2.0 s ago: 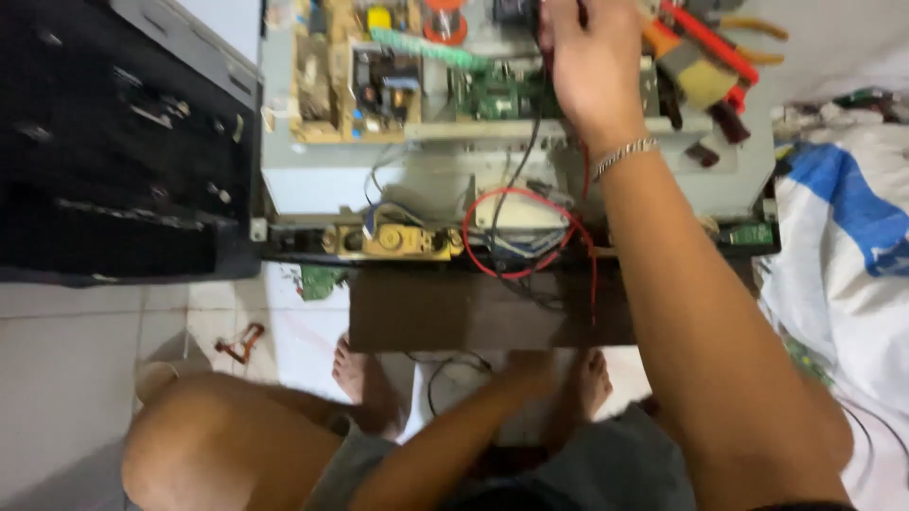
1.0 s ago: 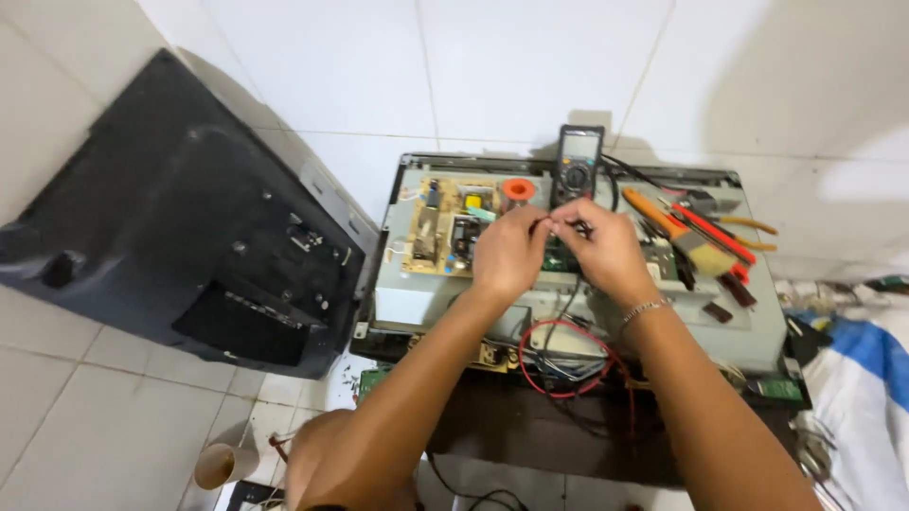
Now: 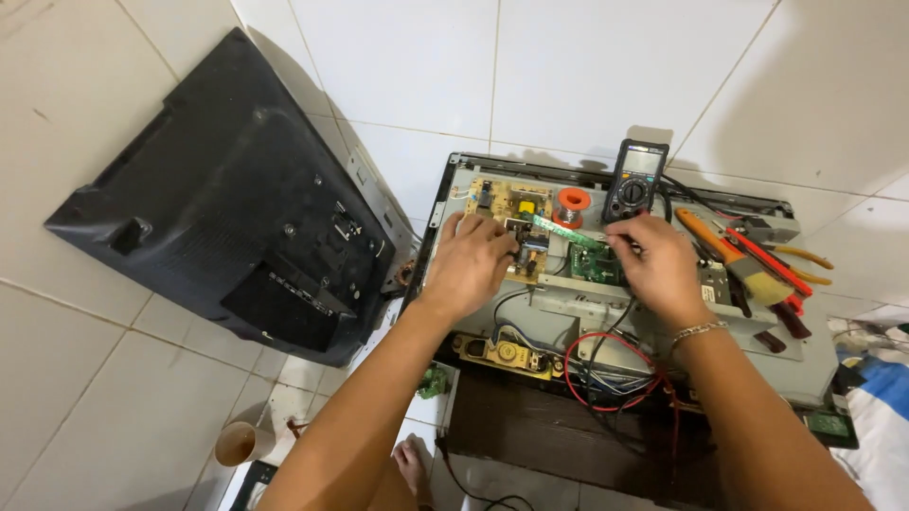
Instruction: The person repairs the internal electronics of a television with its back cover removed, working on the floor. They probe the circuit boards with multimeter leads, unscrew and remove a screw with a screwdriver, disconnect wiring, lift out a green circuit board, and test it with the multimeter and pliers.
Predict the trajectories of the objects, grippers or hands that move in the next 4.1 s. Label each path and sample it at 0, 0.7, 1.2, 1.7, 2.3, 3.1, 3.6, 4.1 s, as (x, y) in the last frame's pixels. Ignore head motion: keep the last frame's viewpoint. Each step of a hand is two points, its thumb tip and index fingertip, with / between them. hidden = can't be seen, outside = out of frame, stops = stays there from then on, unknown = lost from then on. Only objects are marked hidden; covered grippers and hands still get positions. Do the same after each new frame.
left hand: (506, 259)/(510, 248) (503, 264)/(504, 261) (508, 262)/(509, 262) (506, 258)/(508, 260) (510, 264)/(507, 265) (513, 266)/(510, 268) (507, 264)/(510, 267) (489, 256)/(503, 251)
right hand: (613, 237)/(606, 231) (525, 265)/(521, 259) (534, 265)/(527, 262) (520, 285)/(521, 274) (523, 289)/(527, 276) (520, 284)/(525, 279) (520, 282)/(521, 271) (524, 284)/(521, 264)

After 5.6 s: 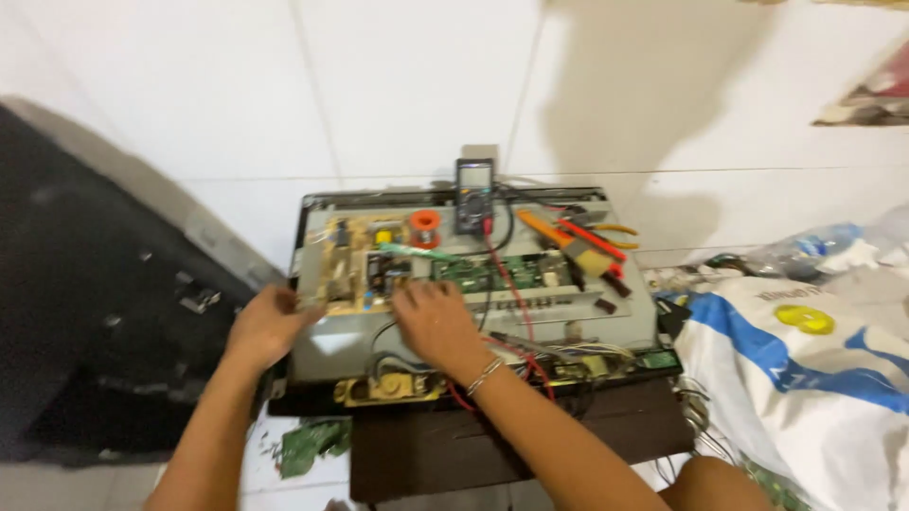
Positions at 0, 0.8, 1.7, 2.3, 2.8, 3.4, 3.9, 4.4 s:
left hand: (324, 310)/(295, 304) (315, 312)/(291, 304) (312, 311)/(290, 301) (325, 310)/(289, 300) (310, 318)/(307, 316) (302, 315)/(307, 311) (313, 311)/(301, 312) (305, 315)/(311, 314)
right hand: (402, 316)/(401, 299) (391, 319)/(392, 298) (391, 316)/(399, 306) (398, 310)/(400, 296) (391, 320)/(394, 304) (397, 316)/(402, 300) (396, 316)/(402, 300) (414, 300)/(409, 286)

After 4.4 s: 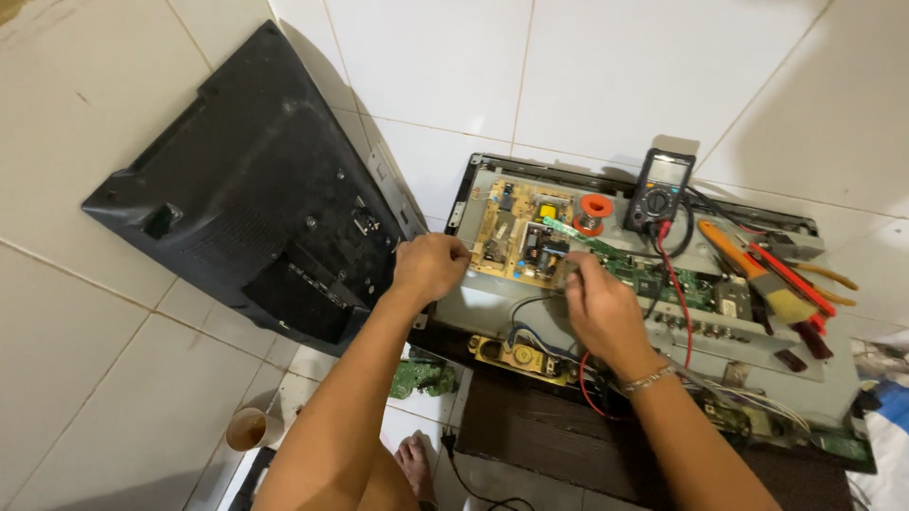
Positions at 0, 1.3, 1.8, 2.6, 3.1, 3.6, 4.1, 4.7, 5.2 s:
orange-handled paintbrush: (761, 278) (761, 278) (761, 278) (761, 278) (760, 268) (716, 253) stops
right hand: (570, 277)/(568, 262) (576, 276)/(570, 263) (573, 277)/(573, 265) (834, 309)/(830, 296) (787, 291)/(789, 279) (865, 305)/(861, 289) (814, 310)/(813, 290) (778, 308)/(769, 294) (874, 330)/(868, 319)

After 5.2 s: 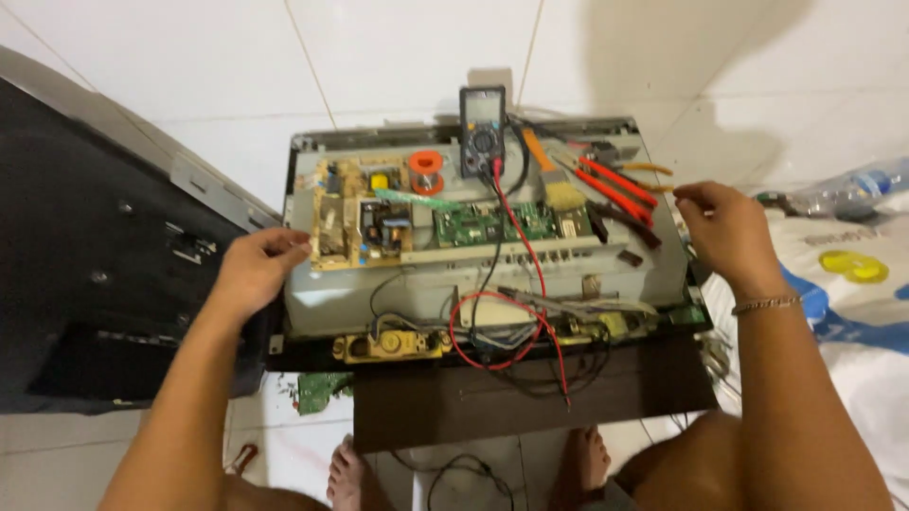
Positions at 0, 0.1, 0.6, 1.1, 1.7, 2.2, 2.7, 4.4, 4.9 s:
slim clear-handled screwdriver: (534, 299) (534, 299) (533, 296) (563, 268) (548, 291) (553, 275) (570, 273) hidden hidden
right hand: (686, 206)/(681, 197) (678, 214)/(674, 206) (568, 316)/(568, 297) (597, 293)/(593, 278) (561, 311)/(561, 299) (574, 300)/(571, 286) (580, 288)/(575, 273) unknown

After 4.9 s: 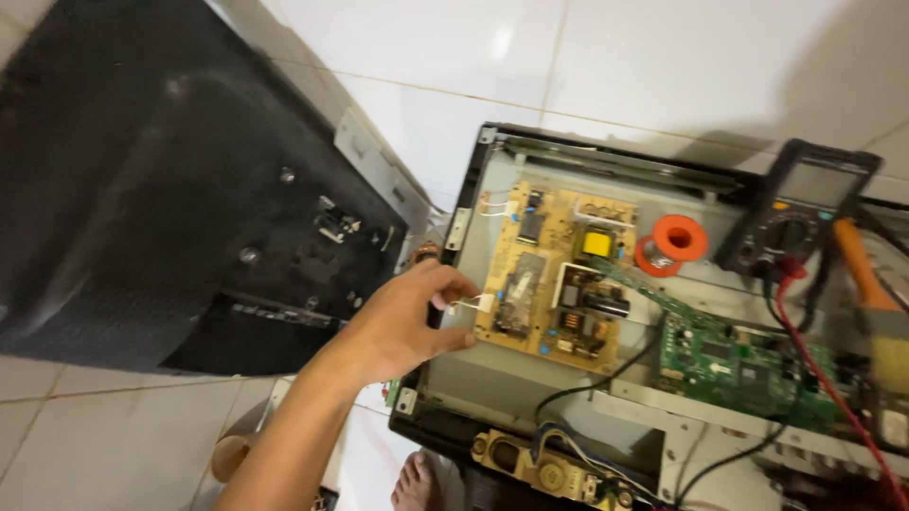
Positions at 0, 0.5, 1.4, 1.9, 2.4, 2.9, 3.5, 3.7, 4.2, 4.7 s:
slim clear-handled screwdriver: hidden (801, 480) (830, 491) (837, 504) (828, 491) (828, 492) (799, 460) (804, 470) (803, 467) (814, 486)
left hand: (469, 345)/(471, 302) (462, 348)/(466, 304) (472, 358)/(473, 304) (503, 333)/(485, 325) (504, 321)/(451, 259) (505, 331)/(449, 268) (503, 332)/(454, 276) (502, 335)/(455, 279) (501, 332)/(455, 277) (504, 314)/(455, 264)

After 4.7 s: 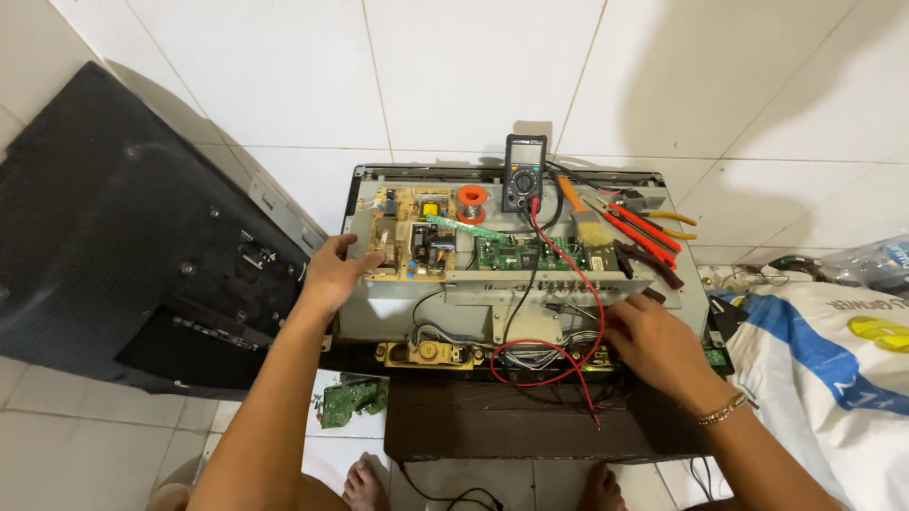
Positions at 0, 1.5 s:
right hand: (612, 334)/(615, 323) (704, 292)/(711, 284)

